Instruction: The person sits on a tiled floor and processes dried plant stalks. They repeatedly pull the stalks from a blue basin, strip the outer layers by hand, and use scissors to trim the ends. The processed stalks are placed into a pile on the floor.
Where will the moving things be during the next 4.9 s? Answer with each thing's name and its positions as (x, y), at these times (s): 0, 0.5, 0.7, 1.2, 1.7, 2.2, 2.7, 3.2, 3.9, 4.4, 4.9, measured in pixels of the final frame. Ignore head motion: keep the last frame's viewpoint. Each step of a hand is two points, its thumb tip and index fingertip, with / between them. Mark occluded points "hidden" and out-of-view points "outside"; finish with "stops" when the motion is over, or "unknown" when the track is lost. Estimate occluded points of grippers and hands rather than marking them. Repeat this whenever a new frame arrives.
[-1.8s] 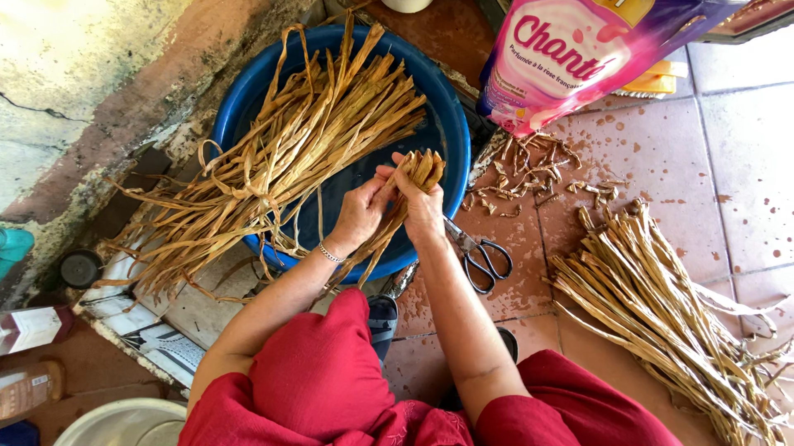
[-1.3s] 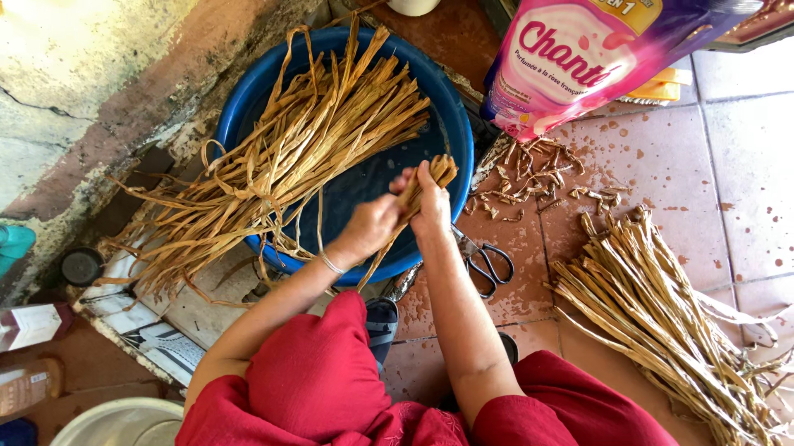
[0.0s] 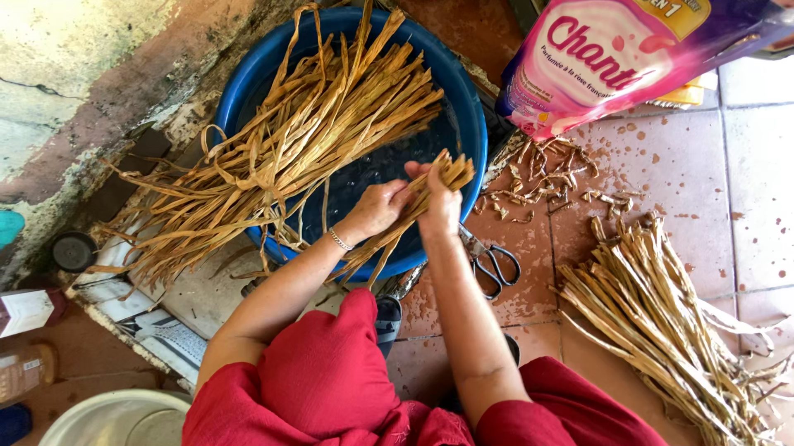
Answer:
small bunch of dried stalks: (407, 213) (444, 190) (474, 179) (519, 174) (444, 205) (408, 221) (430, 209) (415, 211) (419, 205) (450, 192) (541, 171)
left hand: (410, 188)/(408, 192) (415, 199)/(412, 207) (413, 212)/(409, 217) (368, 218)/(366, 229) (328, 194)/(331, 197) (356, 195)/(358, 186) (357, 204)/(359, 198) (410, 182)/(409, 175) (426, 177)/(426, 183) (431, 198)/(424, 199) (386, 216)/(382, 228)
right hand: (433, 164)/(423, 164) (503, 145)/(497, 151) (547, 138)/(537, 138) (621, 142)/(619, 139) (508, 159)/(495, 164) (419, 175)/(411, 170) (466, 154)/(465, 151) (422, 171)/(428, 169) (441, 164)/(433, 154) (490, 154)/(474, 154) (643, 138)/(641, 133)

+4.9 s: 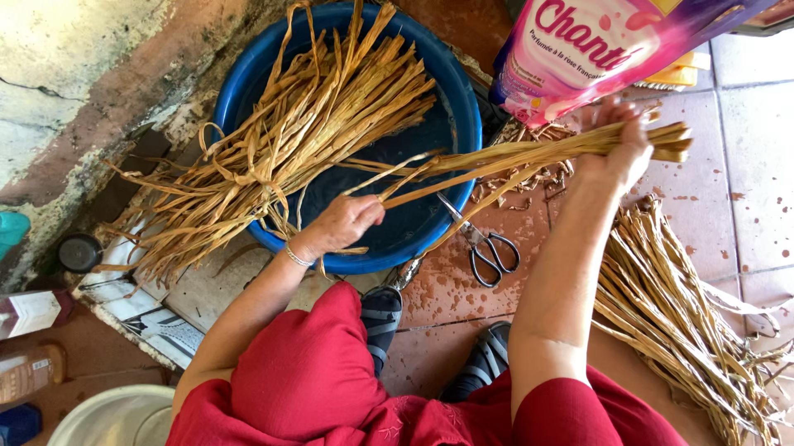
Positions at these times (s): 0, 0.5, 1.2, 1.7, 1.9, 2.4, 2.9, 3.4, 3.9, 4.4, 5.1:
small bunch of dried stalks: (533, 154) (515, 175) (447, 206) (421, 207) (423, 197) (402, 205) (426, 184) (499, 167) (434, 204) (386, 211) (377, 217)
left hand: (380, 206)/(377, 218) (333, 211)/(337, 217) (374, 191)/(375, 172) (367, 188)/(377, 184) (371, 205)/(379, 199) (398, 165)/(401, 163) (404, 192)/(398, 198) (373, 207)/(368, 215) (314, 227)/(309, 232) (332, 172)/(331, 157) (336, 178)/(339, 179)
right hand: (635, 116)/(633, 111) (620, 137)/(624, 136) (496, 143)/(480, 167) (450, 152)/(445, 147) (454, 140)/(452, 135) (407, 159)/(403, 148) (464, 137)/(454, 140) (580, 126)/(571, 128) (499, 141)/(485, 163) (398, 173)/(398, 167) (381, 165)/(381, 167)

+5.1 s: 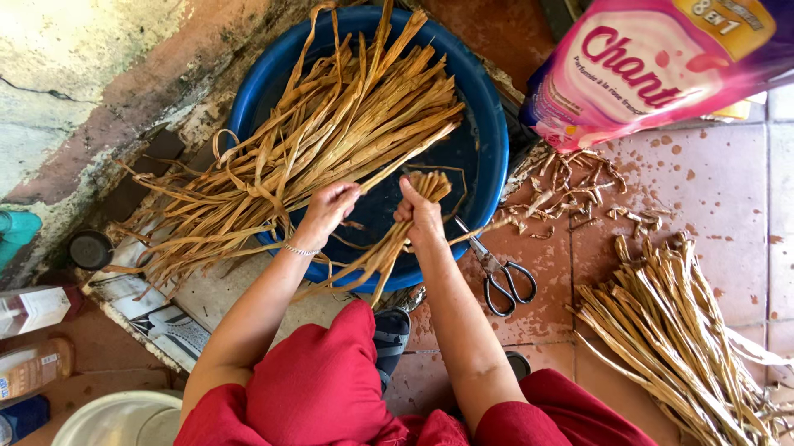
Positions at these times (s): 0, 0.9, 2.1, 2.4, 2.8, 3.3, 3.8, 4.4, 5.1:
small bunch of dried stalks: (397, 233) (414, 229) (571, 162) (611, 136) (590, 127) (587, 149) (580, 128) (469, 130) (381, 228)
left hand: (358, 192)/(361, 192) (411, 193)/(412, 190) (370, 214)/(369, 221) (355, 204)/(356, 212) (361, 209)/(354, 154) (478, 219)/(480, 190) (483, 280)/(504, 242) (375, 204)/(344, 174) (373, 246)/(367, 212)
right hand: (404, 180)/(404, 181) (423, 180)/(417, 170) (725, 116)/(708, 109) outside outside outside outside (552, 84)/(577, 83) (406, 197)/(411, 204)

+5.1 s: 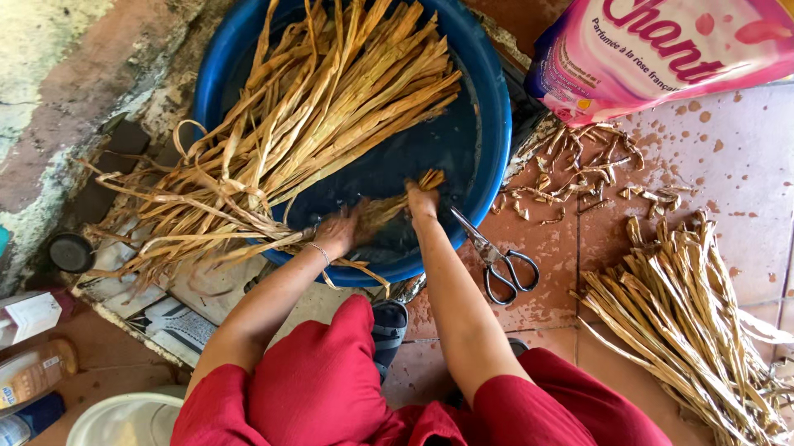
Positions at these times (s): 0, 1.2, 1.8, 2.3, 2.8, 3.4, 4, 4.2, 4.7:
small bunch of dried stalks: (378, 213) (400, 169) (244, 190) (369, 184) (372, 184) (433, 188) (425, 188) (430, 189) (432, 201)
black-handled scissors: (493, 255) (493, 255) (493, 255) (493, 255) (493, 255) (491, 265) (499, 273) (523, 307) (566, 297)
left hand: (370, 235)/(362, 198) (416, 99)/(430, 100) (56, 153)/(127, 149) (433, 215)/(454, 147) (434, 193)/(434, 176) (485, 191)/(471, 194) (476, 201)/(475, 184) (477, 193)/(467, 192) (480, 213)/(475, 198)
right hand: (405, 178)/(411, 185) (352, 214)/(357, 188) (428, 224)/(426, 198) (431, 199)/(431, 194) (572, 193)/(604, 139) (485, 286)/(494, 253) (492, 280)/(505, 257) (511, 315)/(505, 274) (553, 315)/(546, 265)

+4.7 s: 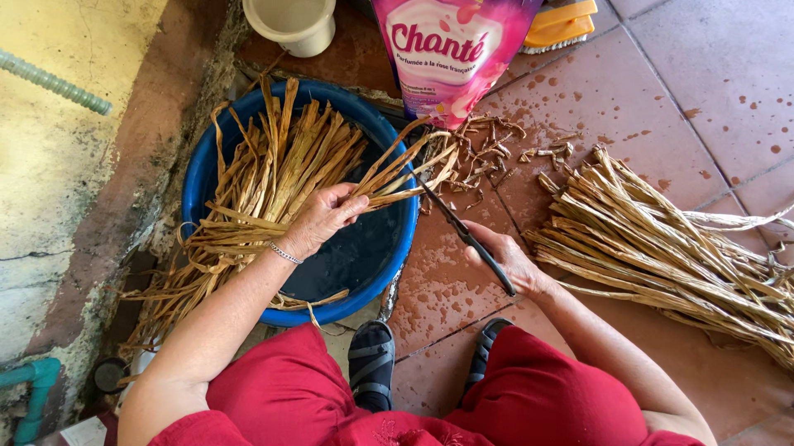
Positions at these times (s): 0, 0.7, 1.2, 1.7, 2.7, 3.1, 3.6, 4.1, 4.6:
small bunch of dried stalks: (333, 208) (342, 213) (344, 214) (341, 216) (319, 198) (322, 200) (321, 202) (294, 194) (290, 196)
black-handled scissors: (464, 232) (466, 231) (469, 235) (474, 234) (494, 224) (472, 227) (472, 219) (459, 229) (460, 224)
left hand: (366, 200)/(371, 196) (376, 202)/(379, 210) (377, 209)/(381, 204) (371, 202)/(377, 200) (353, 194)/(352, 196) (345, 197)/(345, 201) (339, 198)/(339, 206) (311, 185)/(314, 190) (308, 186)/(311, 195)
right hand: (465, 252)/(460, 223) (464, 252)/(464, 254) (467, 255)/(467, 230) (466, 256)/(470, 236) (491, 240)/(480, 225) (468, 245)/(466, 220) (471, 230)/(463, 226) (477, 226)/(441, 235) (479, 225)/(440, 226)

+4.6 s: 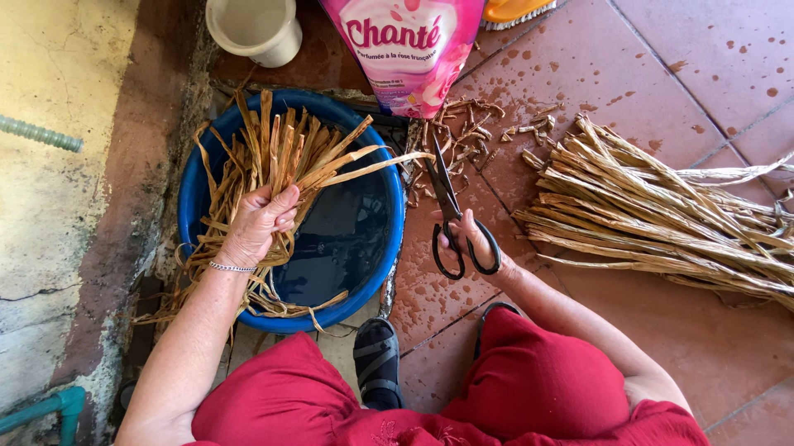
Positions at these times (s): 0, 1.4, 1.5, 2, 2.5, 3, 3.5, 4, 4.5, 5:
small bunch of dried stalks: (275, 202) (277, 196) (275, 194) (289, 200) (364, 202) (518, 211) (751, 230) (685, 215) stops
black-handled scissors: (450, 211) (447, 216) (447, 219) (431, 239) (456, 232) stops
left hand: (292, 190)/(296, 198) (287, 184)/(291, 193) (285, 180)/(287, 193) (307, 200)/(306, 205) (389, 206)/(389, 189) (386, 238)/(384, 210) (376, 243)/(380, 230) (340, 218)/(342, 210) (311, 241)/(305, 231) (355, 261)/(349, 248)
right hand: (469, 209)/(433, 214) (438, 228)/(455, 218) (439, 237)/(456, 225) (445, 257)/(434, 229) (379, 245)/(378, 214) (546, 204)/(534, 203) outside outside (511, 180)/(525, 160) (352, 245)/(358, 238)

